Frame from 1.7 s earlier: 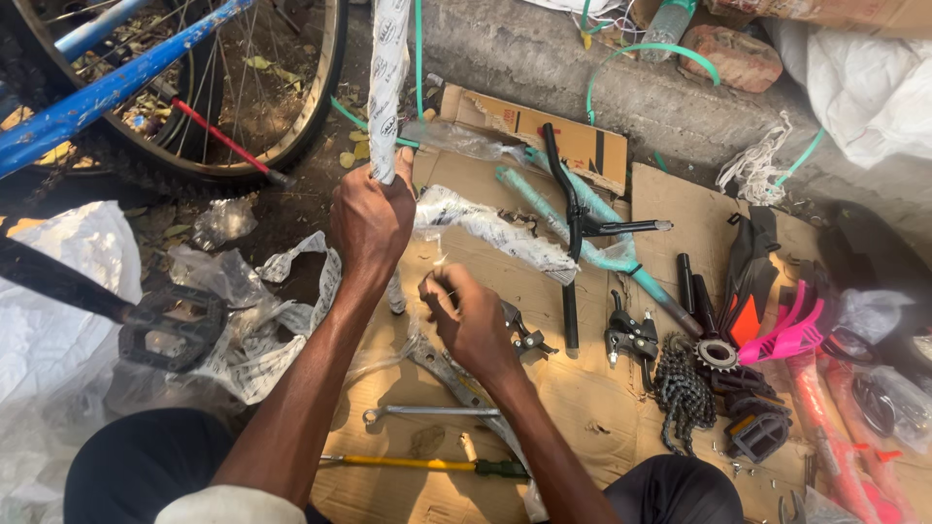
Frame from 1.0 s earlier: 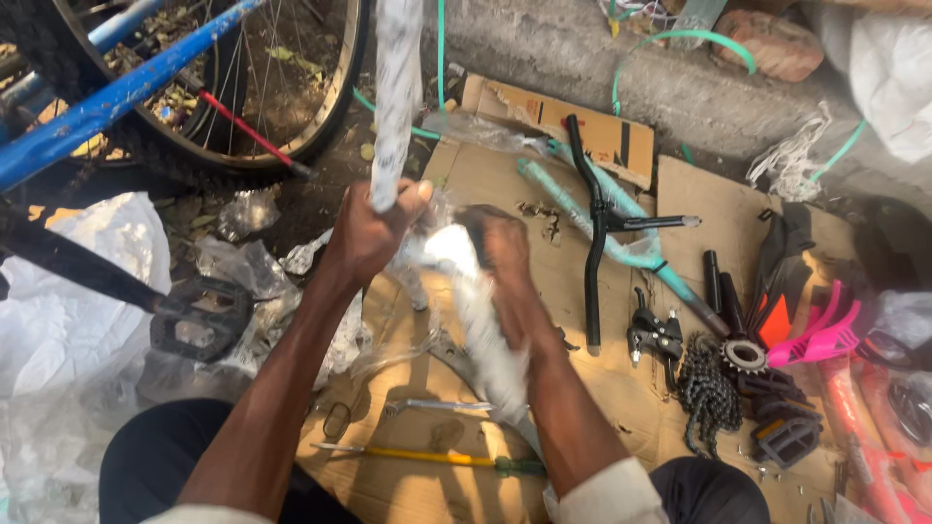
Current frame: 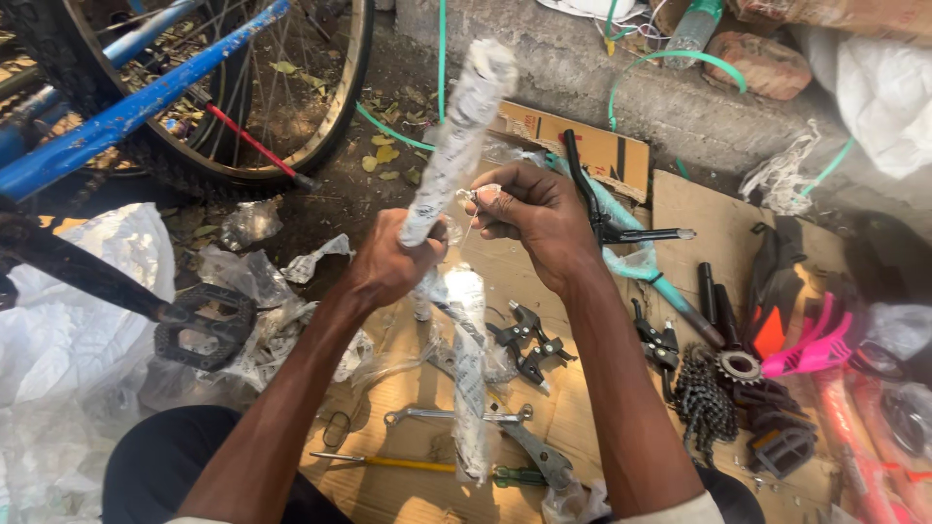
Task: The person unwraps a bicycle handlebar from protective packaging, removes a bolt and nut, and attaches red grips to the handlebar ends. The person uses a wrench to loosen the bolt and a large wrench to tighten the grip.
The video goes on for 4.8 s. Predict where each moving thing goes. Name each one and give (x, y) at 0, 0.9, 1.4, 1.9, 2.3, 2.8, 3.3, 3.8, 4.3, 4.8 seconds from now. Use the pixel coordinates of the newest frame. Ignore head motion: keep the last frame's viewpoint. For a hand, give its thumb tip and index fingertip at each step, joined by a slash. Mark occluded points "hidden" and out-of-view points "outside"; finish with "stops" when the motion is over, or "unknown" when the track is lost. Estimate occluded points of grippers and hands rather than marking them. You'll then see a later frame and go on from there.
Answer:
black handlebar with stem: (425, 269) (424, 241) (432, 248) (427, 259) (418, 234) (395, 233) (382, 243) (416, 218) (436, 243) (435, 261)
long white printed paper strip: (467, 342) (506, 287) (498, 309) (473, 328) (355, 283) (446, 161) (481, 237) (443, 235) (413, 305) (398, 311)
white printed paper sleeve: (459, 138) (454, 95) (471, 109) (473, 124) (419, 111) (265, 96) (325, 78) (315, 126) (353, 141) (510, 174)
left hand: (434, 243)/(434, 251) (447, 195)/(433, 227) (466, 194)/(456, 203) (468, 215)/(444, 179) (442, 246)/(460, 179) (375, 148)/(407, 165) (396, 140)/(389, 171) (444, 191)/(425, 203) (463, 181)/(456, 202) (499, 231)/(447, 239)
right hand: (486, 193)/(479, 191) (477, 239)/(479, 206) (496, 222)/(486, 201) (441, 249)/(434, 243) (479, 247)/(478, 257) (486, 267)/(487, 274) (478, 289)/(477, 295) (526, 263)/(523, 267) (454, 296)/(444, 283) (440, 277)/(438, 274)

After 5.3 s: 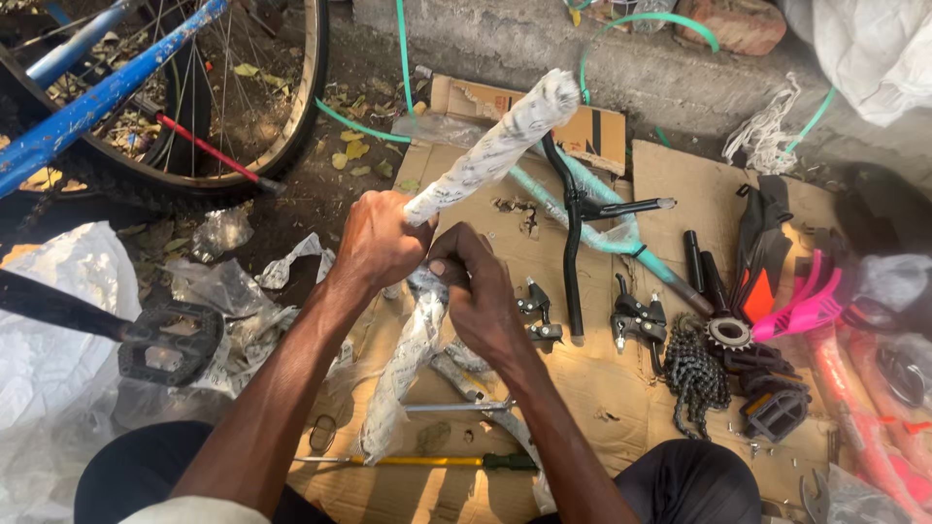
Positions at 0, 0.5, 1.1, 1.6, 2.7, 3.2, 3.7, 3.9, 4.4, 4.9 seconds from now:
black handlebar with stem: (412, 255) (390, 220) (403, 221) (386, 213) (364, 217) (335, 245) (333, 227) (339, 224) (356, 217) (360, 211)
long white printed paper strip: (411, 342) (427, 293) (447, 220) (477, 247) (455, 247) (406, 295) (408, 284) (418, 291) (440, 274) (449, 264)
white printed paper sleeve: (492, 148) (417, 83) (438, 82) (389, 73) (356, 77) (277, 95) (282, 84) (300, 89) (334, 75) (340, 72)
clear plastic film strip: hidden hidden hidden hidden hidden hidden hidden (431, 364) (476, 348) (524, 386)
left hand: (428, 218)/(413, 226) (408, 162)/(391, 188) (426, 183)/(409, 209) (387, 170)/(374, 187) (374, 159)/(364, 195) (345, 188)/(345, 209) (331, 164)/(337, 185) (342, 164)/(349, 183) (364, 160)/(353, 180) (360, 155)/(356, 183)
right hand: (447, 272)/(446, 265) (399, 476)/(355, 453) (462, 258)/(460, 238) (416, 264)/(417, 232) (408, 250)/(392, 271) (496, 226)/(487, 235) (448, 326)/(443, 332) (461, 399)/(466, 406) (493, 337)/(496, 309) (537, 351)/(534, 377)

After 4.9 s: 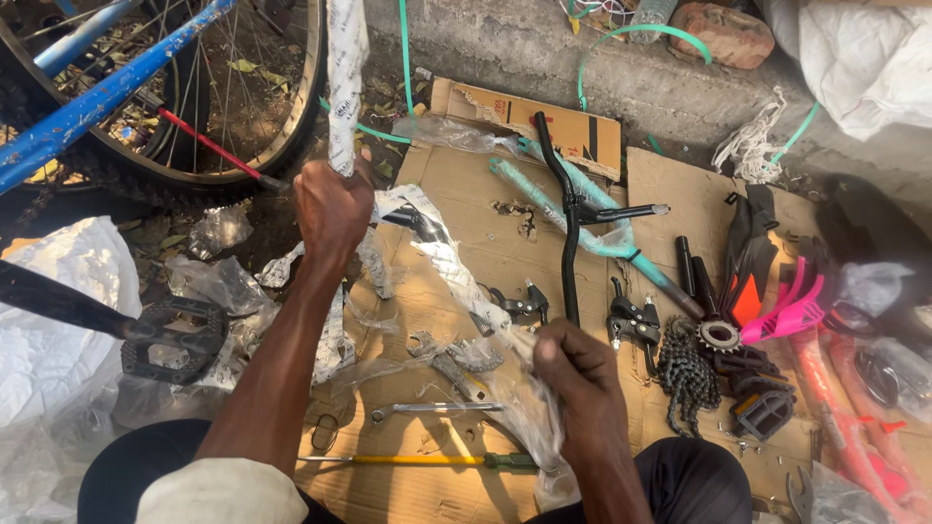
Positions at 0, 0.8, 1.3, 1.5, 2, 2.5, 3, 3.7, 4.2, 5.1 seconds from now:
black handlebar with stem: (361, 211) (367, 202) (351, 208) (353, 208) (352, 230) (349, 229) (354, 233) (349, 248) (374, 217) (433, 229)
long white printed paper strip: (449, 265) (462, 252) (440, 256) (446, 262) (425, 293) (443, 296) (432, 245) (481, 197) (423, 175) (455, 236)
white printed paper sleeve: (345, 73) (354, 76) (317, 71) (321, 77) (324, 90) (318, 92) (335, 87) (339, 91) (393, 69) (520, 98)
clear plastic film strip: (527, 386) (527, 322) (538, 256) (525, 254) (458, 318) (382, 336) stops
left hand: (363, 155)/(358, 183) (369, 150)/(365, 172) (347, 158)/(337, 176) (351, 154)/(341, 176) (362, 165)/(347, 179) (361, 169)/(353, 197) (374, 178)/(359, 207) (377, 186)/(366, 221) (399, 136)/(403, 142) (487, 168)/(476, 166)
right hand: (538, 351)/(535, 377) (519, 315)/(522, 305) (539, 276)/(539, 268) (530, 270)/(518, 267) (485, 294)/(480, 294) (465, 296)/(460, 296) (468, 288)/(458, 282) (480, 203)/(529, 173) (409, 227)/(406, 222) (441, 255)/(456, 266)

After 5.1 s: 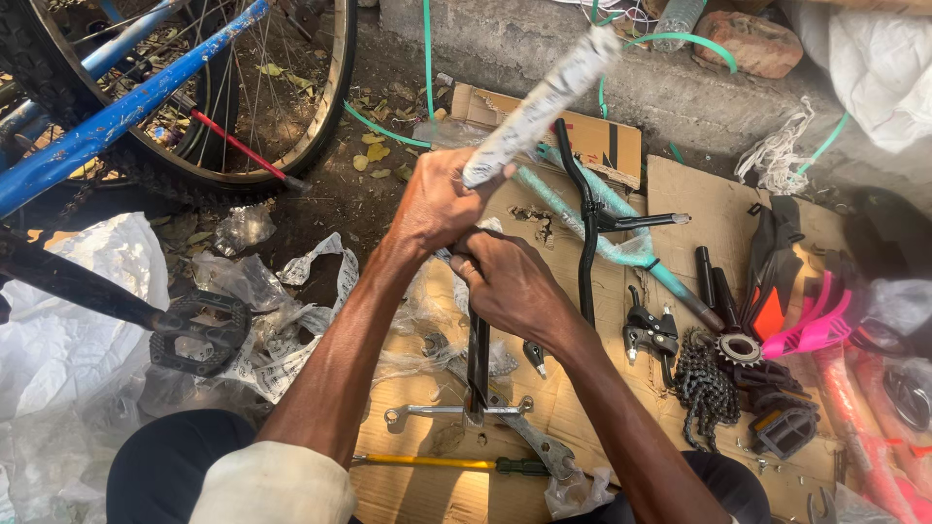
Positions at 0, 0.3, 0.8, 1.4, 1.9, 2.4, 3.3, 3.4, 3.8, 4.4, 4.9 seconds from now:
black handlebar with stem: (451, 233) (417, 217) (366, 227) (385, 222) (395, 203) (398, 203) (445, 274) (458, 281) (446, 284) (404, 243) (391, 232)
long white printed paper strip: (473, 240) (479, 253) (419, 242) (444, 245) (437, 267) (434, 292) (446, 389) (440, 388) (445, 383) (451, 322) (444, 331)
white printed paper sleeve: (542, 105) (473, 70) (353, 75) (430, 85) (366, 65) (203, 92) (349, 175) (384, 165) (367, 190) (308, 132) (299, 157)
left hand: (507, 173)/(496, 172) (464, 145)/(468, 144) (385, 127)/(388, 141) (442, 195)/(416, 176) (430, 146)/(403, 147) (409, 151)/(424, 184) (459, 217)/(462, 263) (468, 225)/(463, 267) (448, 223)/(446, 278) (389, 172)/(371, 212) (359, 179)/(386, 213)
right hand: (458, 259)/(474, 270) (457, 354)/(483, 380) (556, 253)/(550, 288) (432, 228)/(427, 241) (428, 271)/(453, 299) (444, 241)/(444, 213) (475, 274)/(469, 277) (499, 276)/(491, 275) (494, 324)/(488, 345) (487, 344)/(518, 307) (428, 330)/(449, 360)

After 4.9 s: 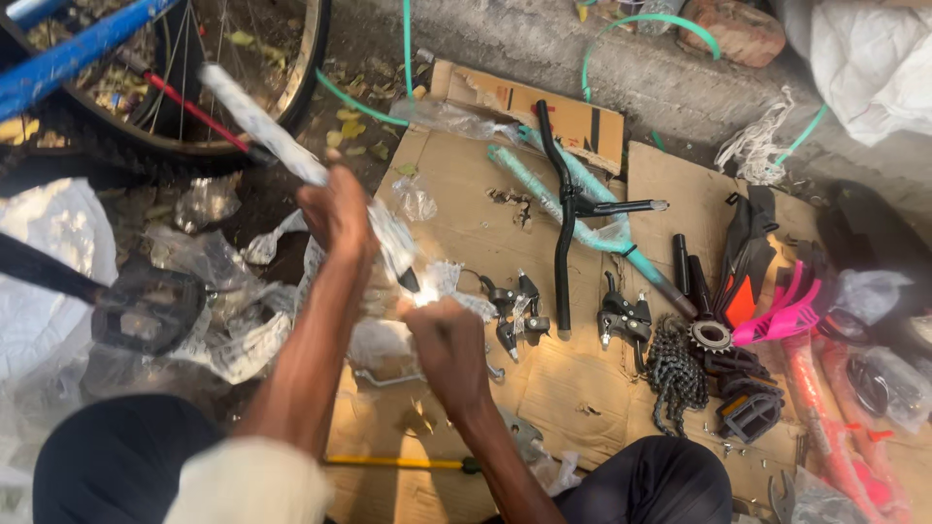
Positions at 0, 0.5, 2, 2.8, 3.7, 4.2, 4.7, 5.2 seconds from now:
black handlebar with stem: (364, 211) (365, 202) (291, 206) (345, 178) (289, 259) (222, 253) (208, 250) (217, 256)
long white printed paper strip: (415, 313) (441, 422) (379, 359) (463, 448) (450, 383) (347, 281) hidden hidden
white printed paper sleeve: (265, 128) (252, 86) (176, 122) (253, 70) (184, 130) (93, 114) (102, 119) (85, 116)
small torn white paper wrap: hidden (391, 221) (308, 218) (353, 171) (301, 271) (248, 281) (236, 286) (249, 292)
left hand: (329, 155)/(359, 191) (337, 129)/(346, 146) (270, 131)/(272, 131) (315, 74)/(311, 90) (262, 154)/(262, 179) (195, 112)/(193, 137) (189, 108)/(181, 129) (184, 125)/(189, 155)
right hand: (398, 312)/(419, 343) (364, 274)/(406, 266) (764, 402)/(763, 390) outside/(436, 521) (466, 342)/(482, 303) (306, 324)/(312, 293) (262, 407)/(260, 381) (389, 233)/(417, 196)

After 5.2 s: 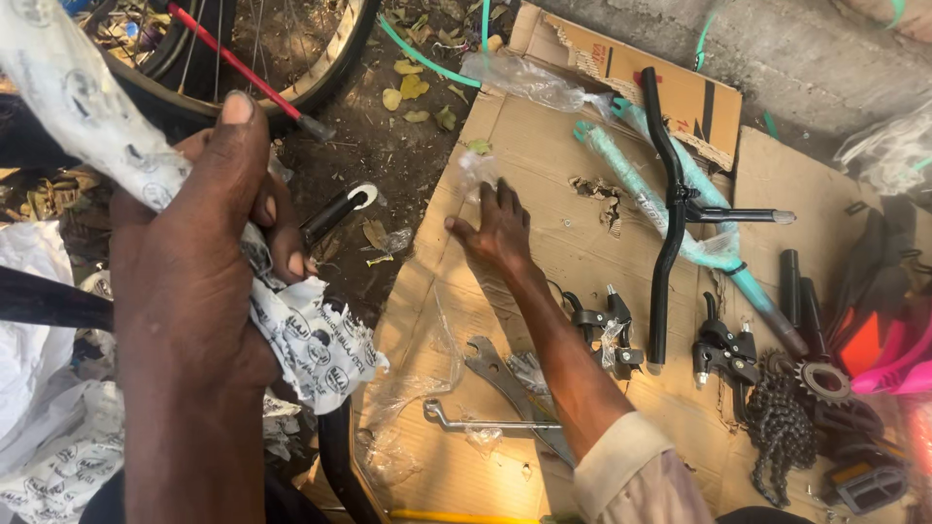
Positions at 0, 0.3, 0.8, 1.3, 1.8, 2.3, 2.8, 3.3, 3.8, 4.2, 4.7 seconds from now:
black handlebar with stem: (277, 291) (265, 299) (312, 294) (437, 271) (479, 279) (465, 294) (520, 307) (547, 297) (471, 288) (463, 258) (434, 219)
white printed paper sleeve: (90, 102) (90, 120) (153, 103) (293, 108) (393, 115) (359, 141) (42, 151) (54, 294) (62, 389) stops
small torn white paper wrap: (317, 342) (305, 346) (342, 348) (461, 301) (486, 300) (472, 317) (519, 330) (542, 309) (500, 312) (631, 300) outside
clear plastic film strip: (415, 371) (390, 385) hidden hidden hidden hidden hidden hidden hidden hidden hidden
left hand: (237, 108)/(239, 144) (239, 117)/(241, 144) (304, 123)/(296, 163) (395, 140)/(410, 179) (424, 100)/(420, 133) (340, 30)/(353, 88) outside (235, 331)/(184, 284) (476, 254)/(471, 309) (464, 221)/(481, 272) (404, 180)/(436, 217)
right hand: (442, 213)/(478, 173) (418, 382)/(442, 371) (321, 351)/(324, 367) (459, 445)/(477, 430) (488, 407)/(501, 426) (476, 434)/(486, 445) (507, 423)/(505, 442) (545, 412)/(533, 427) (513, 383)/(559, 313) (662, 281)/(656, 277) (447, 449)/(466, 411)

